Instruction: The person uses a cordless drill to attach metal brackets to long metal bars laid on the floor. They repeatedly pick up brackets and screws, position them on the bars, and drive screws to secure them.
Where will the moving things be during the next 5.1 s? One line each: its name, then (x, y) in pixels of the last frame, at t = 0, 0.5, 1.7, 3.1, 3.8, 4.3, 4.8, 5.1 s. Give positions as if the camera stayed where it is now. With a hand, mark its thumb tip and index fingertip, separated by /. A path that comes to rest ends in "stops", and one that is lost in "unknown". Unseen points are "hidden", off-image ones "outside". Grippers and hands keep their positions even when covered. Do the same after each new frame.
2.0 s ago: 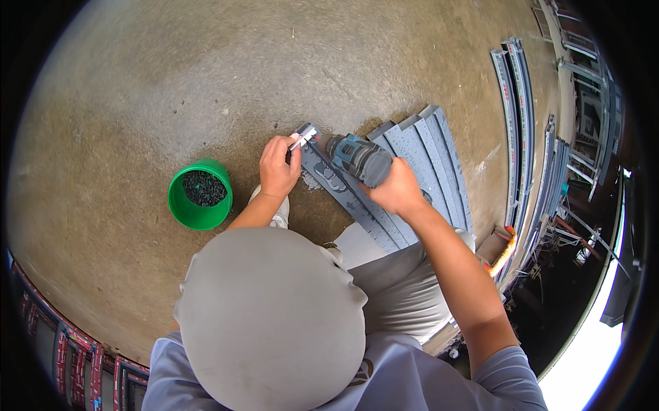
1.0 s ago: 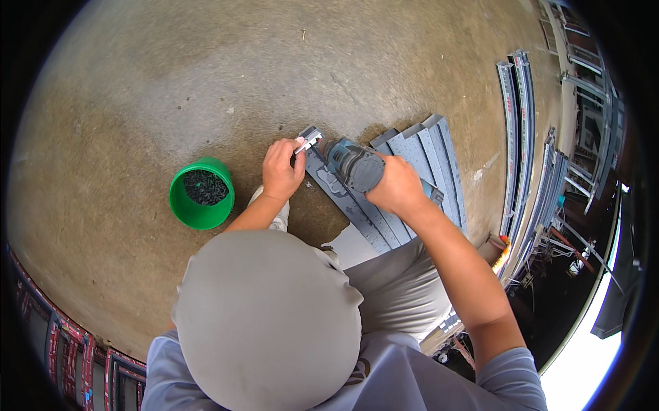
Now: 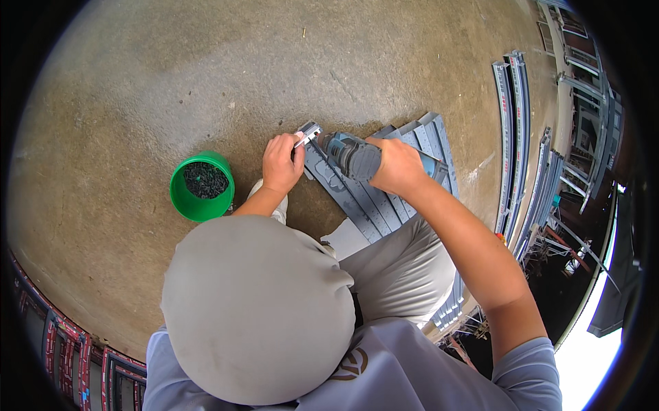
blue cordless drill: (355, 157) (352, 155) (350, 153) (377, 205) (342, 245) (323, 234) (316, 226) (315, 224)
left hand: (301, 145)/(299, 140) (300, 144)/(300, 140) (302, 144)/(301, 137) (298, 147)/(296, 138) (285, 173)/(284, 157) (197, 194)/(197, 177) (191, 191)/(191, 183) (191, 180)/(190, 173)
right hand: (374, 172)/(368, 156) (373, 166)/(365, 153) (368, 162)/(364, 152) (380, 216)/(381, 197) (347, 251)/(343, 229) (334, 246)/(330, 222) (328, 239)/(327, 216) (328, 239)/(326, 214)

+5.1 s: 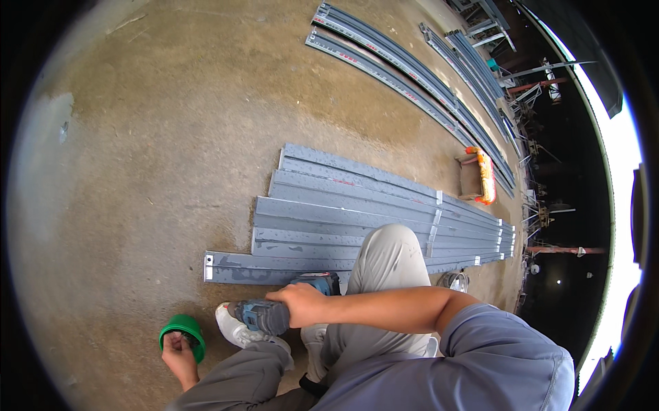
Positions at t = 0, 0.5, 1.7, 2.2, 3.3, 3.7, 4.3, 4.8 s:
blue cordless drill: (265, 315) (267, 315) (276, 311) (285, 306) (256, 271) (257, 272) (253, 271) (240, 269)
small black screw: hidden (199, 310) hidden (219, 303) (218, 271) hidden hidden hidden
left hand: (181, 338)/(177, 335) (194, 308)/(187, 300) (210, 307)/(204, 298) (211, 300)/(208, 295) (214, 277)/(210, 274) stops
right hand: (283, 319)/(267, 302) (274, 330)/(258, 308) (281, 322)/(268, 303) (285, 316)/(277, 303) (273, 282)/(261, 267) (275, 284)/(260, 264) (269, 279)/(256, 262) (254, 265)/(248, 256)

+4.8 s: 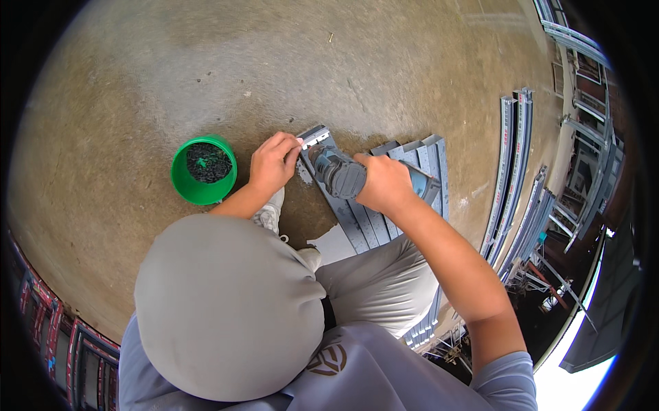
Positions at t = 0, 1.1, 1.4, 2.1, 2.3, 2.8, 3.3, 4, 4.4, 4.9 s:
blue cordless drill: (341, 173) (339, 170) (339, 170) (335, 164) (333, 163) (332, 160) (305, 206) (408, 391) outside outside
left hand: (299, 148)/(298, 144) (297, 149)/(299, 143) (297, 148)/(298, 144) (297, 149)/(300, 141) (297, 152)/(300, 141) (297, 172)/(296, 148) (220, 256)/(240, 258) outside (78, 398)/(67, 365) unknown
right hand: (359, 185)/(359, 172) (357, 172)/(361, 162) (357, 171)/(360, 162) (359, 162)/(358, 155) (362, 162)/(360, 157) (360, 163)/(353, 155) (342, 210)/(338, 204) (409, 407)/(406, 396) outside outside

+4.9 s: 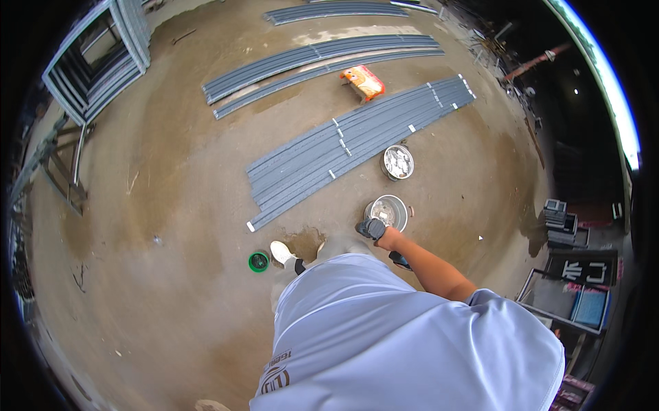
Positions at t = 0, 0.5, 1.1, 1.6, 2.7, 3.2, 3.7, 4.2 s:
blue cordless drill: (373, 229) (384, 266) (395, 294) (386, 290) (380, 279) (375, 258) (385, 179) (358, 178)
left hand: (246, 330)/(243, 328) (265, 321)/(259, 317) (261, 318)/(254, 312) (257, 308)/(254, 302) (252, 254)/(251, 253) (253, 237)/(258, 251) (239, 162)/(236, 179) (222, 124)/(217, 143)
right hand: (375, 245)/(381, 238) (388, 278)/(389, 276) (391, 307)/(392, 309) (382, 303)/(387, 300) (371, 289)/(376, 289) (369, 269)/(372, 271) (378, 190)/(383, 188) (350, 184)/(361, 187)

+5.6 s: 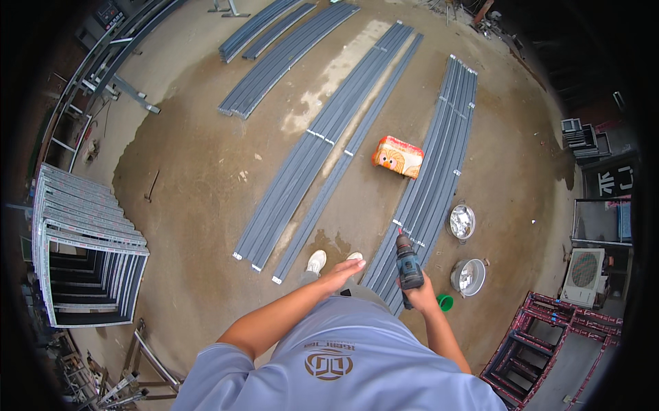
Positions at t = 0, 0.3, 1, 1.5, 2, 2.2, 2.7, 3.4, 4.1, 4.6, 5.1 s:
blue cordless drill: (409, 269) (359, 268) (325, 274) (373, 325) (355, 364) (362, 370) (353, 353) (339, 350) (342, 343) stops
left hand: (360, 262)/(361, 262) (357, 236)/(370, 247) (329, 251)/(332, 253) (363, 320)/(365, 314) (336, 355)/(340, 344) (321, 359)/(327, 350) (319, 330)/(322, 323) (340, 320)/(350, 315) (326, 328)/(336, 324) stops
right hand: (397, 284)/(403, 271) (356, 289)/(362, 264) (339, 302)/(354, 285) (328, 322)/(360, 314) (315, 348)/(331, 352) (319, 354)/(327, 361) (314, 356)/(317, 363) (312, 362)/(316, 369) (311, 363)/(309, 377) (357, 308)/(365, 311) (355, 303)/(361, 304)

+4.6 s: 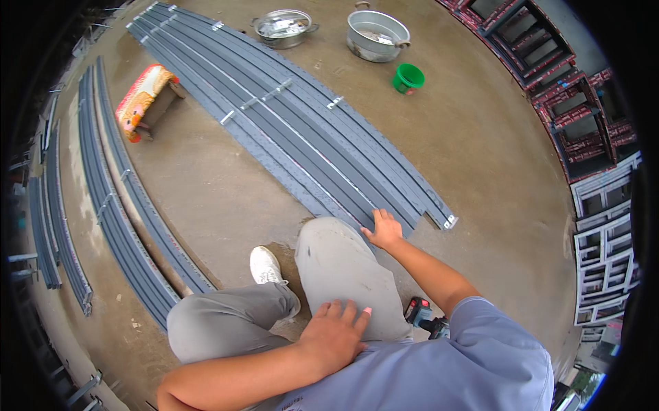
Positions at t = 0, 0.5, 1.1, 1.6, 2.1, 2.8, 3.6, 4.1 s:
long gray metal bar: (250, 105) (249, 107) (251, 109) (241, 117) (241, 112) (240, 114) (248, 114) (250, 114)
right hand: (366, 232)/(377, 218) (358, 230)/(365, 219) (362, 222)/(365, 218) (358, 232)/(367, 223) (365, 220)/(356, 222) (355, 233)/(349, 223) (358, 216)/(357, 225) (356, 214)/(368, 212)

